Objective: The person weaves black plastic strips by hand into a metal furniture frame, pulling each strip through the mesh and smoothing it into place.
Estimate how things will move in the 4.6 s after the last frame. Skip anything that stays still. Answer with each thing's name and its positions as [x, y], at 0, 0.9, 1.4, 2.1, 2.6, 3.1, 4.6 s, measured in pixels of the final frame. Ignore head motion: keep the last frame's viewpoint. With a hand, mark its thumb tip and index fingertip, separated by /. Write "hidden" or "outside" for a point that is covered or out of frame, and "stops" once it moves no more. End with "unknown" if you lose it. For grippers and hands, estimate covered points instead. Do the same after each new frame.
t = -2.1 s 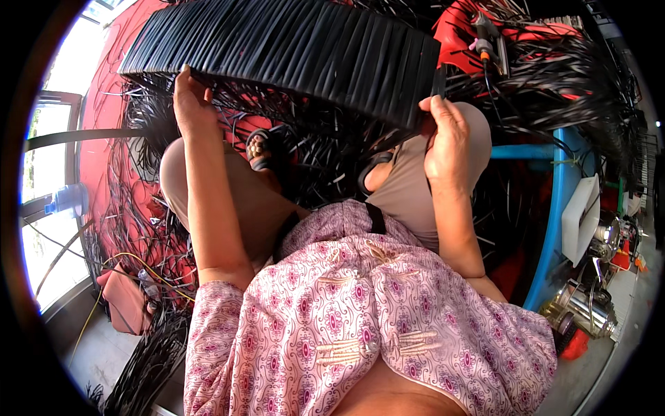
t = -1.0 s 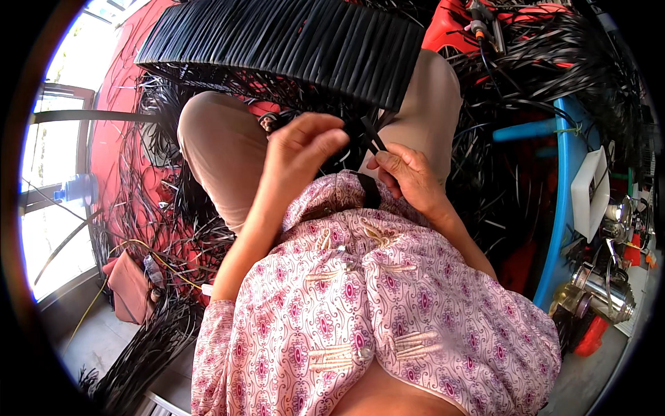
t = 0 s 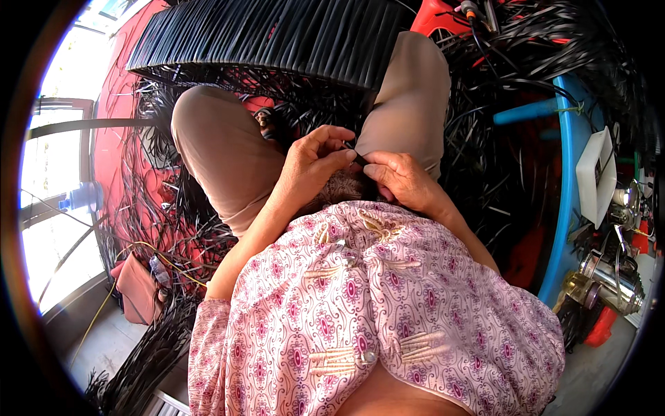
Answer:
long black plastic weaving strips: [356, 155] [394, 137] [402, 119] [393, 112] [387, 104] [386, 96] [398, 41]
left hand: [350, 153]/[352, 139] [367, 121]/[362, 109] [373, 112]/[359, 106] [372, 107]/[364, 104] [373, 108]/[371, 104] [368, 102]/[371, 97] [384, 37]/[373, 35]
right hand: [366, 169]/[367, 178] [399, 148]/[395, 151] [405, 130]/[397, 133] [398, 125]/[391, 129] [395, 113]/[389, 118] [396, 103]/[389, 107] [408, 55]/[398, 61]

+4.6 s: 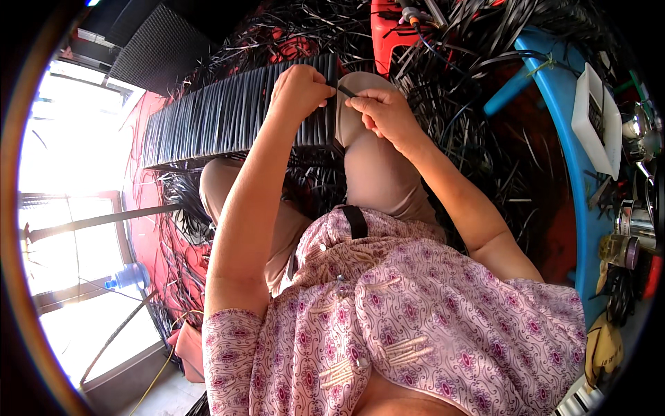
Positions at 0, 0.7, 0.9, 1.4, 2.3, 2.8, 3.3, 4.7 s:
long black plastic weaving strips: [342, 89] [334, 92] [332, 92] [333, 94] [282, 69] [293, 75] [301, 65] [307, 84]
left hand: [330, 90]/[322, 92] [322, 86]/[321, 82] [322, 88]/[323, 84] [324, 88]/[320, 91] [276, 70]/[279, 75] [300, 94]/[290, 97] [302, 90]/[293, 96] [302, 87]/[305, 89]
right hand: [352, 101]/[348, 107] [342, 97]/[341, 106] [338, 97]/[338, 105] [336, 97]/[341, 104] [296, 68]/[291, 74] [300, 64]/[292, 69] [300, 62]/[295, 67] [306, 90]/[308, 89]

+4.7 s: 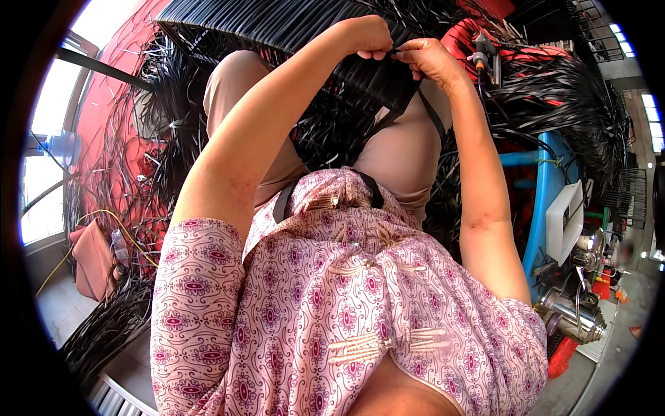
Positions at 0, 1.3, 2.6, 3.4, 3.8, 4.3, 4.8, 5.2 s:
long black plastic weaving strips: [395, 51] [386, 11] [375, 36] [365, 33] [376, 36] [366, 13] [359, 3] [373, 6]
left hand: [389, 49]/[386, 53] [378, 2]/[377, 10] [366, 28]/[359, 29] [349, 36]/[345, 36] [339, 34]/[340, 28] [340, 21]/[339, 19] outside outside
right hand: [396, 55]/[393, 56] [387, 13]/[379, 18] [370, 34]/[372, 41] [364, 34]/[372, 38] [371, 37]/[372, 34] [371, 33]/[373, 19] outside/[352, 0] outside

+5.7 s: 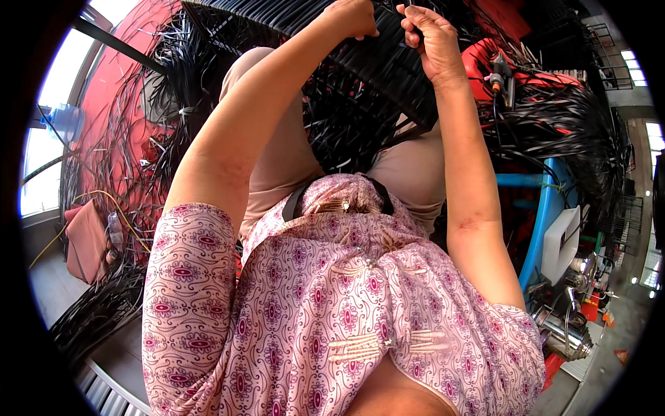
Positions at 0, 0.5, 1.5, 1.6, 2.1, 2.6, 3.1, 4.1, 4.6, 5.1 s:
long black plastic weaving strips: [391, 9] [387, 18] [367, 31] [370, 32] [354, 6] outside outside [365, 5] [365, 10] [354, 20]
left hand: [374, 36]/[362, 35] [367, 30]/[360, 23] [368, 26]/[359, 32] [363, 28]/[352, 33] outside outside outside [343, 12]/[340, 17] [352, 22]/[336, 22] [342, 22]/[330, 25]
right hand: [410, 10]/[399, 11] [396, 20]/[388, 21] [369, 34]/[373, 38] [368, 34]/[372, 38] [366, 13]/[374, 7] outside outside [380, 2]/[372, 5] [381, 7]/[373, 10] [364, 17]/[367, 25]

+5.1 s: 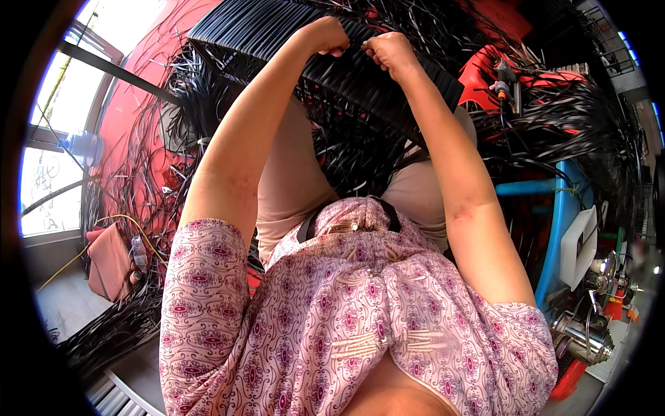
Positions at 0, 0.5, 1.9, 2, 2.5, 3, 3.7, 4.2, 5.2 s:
long black plastic weaving strips: [356, 46] [356, 48] [336, 27] [326, 5] [338, 14] [333, 21] [335, 39] [329, 38] [316, 36]
left hand: [346, 48]/[335, 52] [352, 45]/[343, 51] outside outside [316, 34]/[310, 38] [325, 41]/[314, 42] [321, 37]/[314, 42] [321, 36]/[314, 42] [260, 21]/[258, 21]
right hand: [365, 43]/[368, 51] [358, 53]/[363, 57] outside outside [345, 14]/[346, 19] [339, 19]/[341, 24] [343, 37]/[346, 44] [332, 37]/[340, 42] [430, 53]/[448, 41]

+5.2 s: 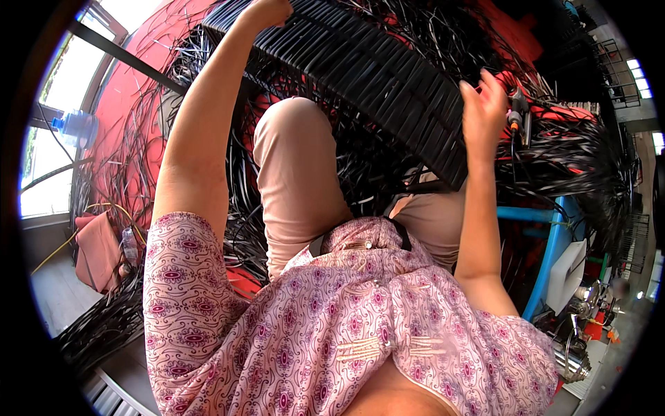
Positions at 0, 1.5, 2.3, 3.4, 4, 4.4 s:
metal furniture frame wrapped in black strips: [348, 64] [399, 68] [409, 118] [437, 98] [444, 89] [444, 89]
long black plastic weaving strips: [338, 42] [365, 42] [424, 120] [417, 79] [406, 36] [455, 30]
left hand: [280, 18]/[277, 18] [288, 42]/[288, 45] [355, 116]/[351, 121] [360, 77]/[357, 82] [384, 28]/[383, 33] [442, 20]/[440, 26]
right hand: [462, 85]/[479, 74] [519, 106]/[511, 106] [542, 148]/[536, 148] [518, 97]/[519, 94] [410, 27]/[398, 29] [462, 35]/[453, 41]

